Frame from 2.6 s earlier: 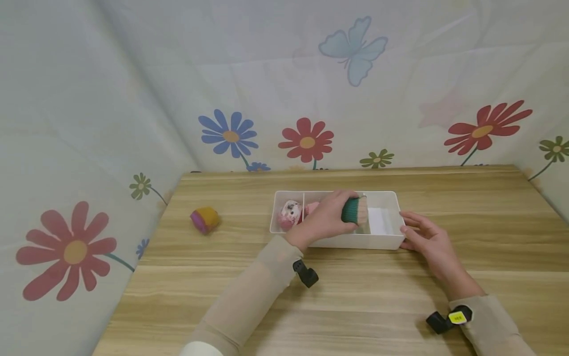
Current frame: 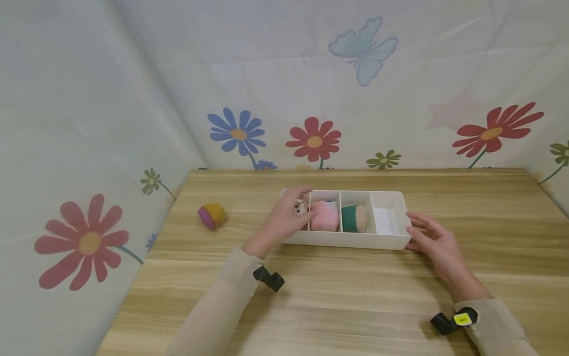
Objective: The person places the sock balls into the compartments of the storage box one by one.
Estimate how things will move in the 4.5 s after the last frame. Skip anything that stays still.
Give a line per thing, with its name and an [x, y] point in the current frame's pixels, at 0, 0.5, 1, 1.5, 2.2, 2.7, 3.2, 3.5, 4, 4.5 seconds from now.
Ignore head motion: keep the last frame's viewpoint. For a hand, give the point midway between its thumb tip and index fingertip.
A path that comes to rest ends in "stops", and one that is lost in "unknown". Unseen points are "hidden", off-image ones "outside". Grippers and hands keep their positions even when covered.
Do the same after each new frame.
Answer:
left hand: [308, 200] [292, 198] [280, 197] [271, 197] [250, 203] [238, 205] [220, 206] [211, 205] [207, 205] [211, 208]

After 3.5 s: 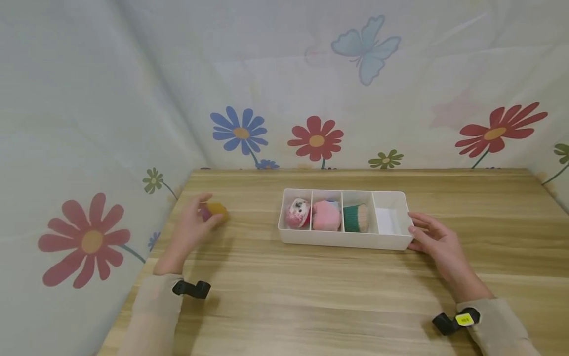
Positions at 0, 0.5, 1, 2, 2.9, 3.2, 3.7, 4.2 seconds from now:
yellow and purple sock ball: [213, 213] [213, 213] [214, 213] [217, 217] [226, 207] [230, 205] [238, 201] [248, 199]
left hand: [214, 204] [210, 205] [213, 208] [216, 215] [225, 206] [228, 203] [236, 201] [246, 199]

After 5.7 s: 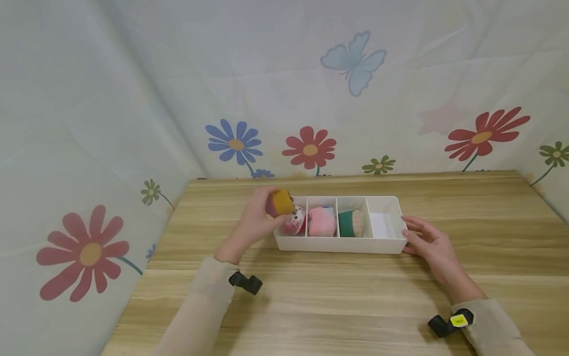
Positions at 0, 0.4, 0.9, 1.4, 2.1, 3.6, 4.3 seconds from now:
yellow and purple sock ball: [280, 204] [292, 203] [308, 204] [325, 205] [350, 209] [386, 213] [391, 216]
left hand: [280, 203] [290, 203] [306, 203] [323, 204] [347, 208] [380, 211] [386, 214]

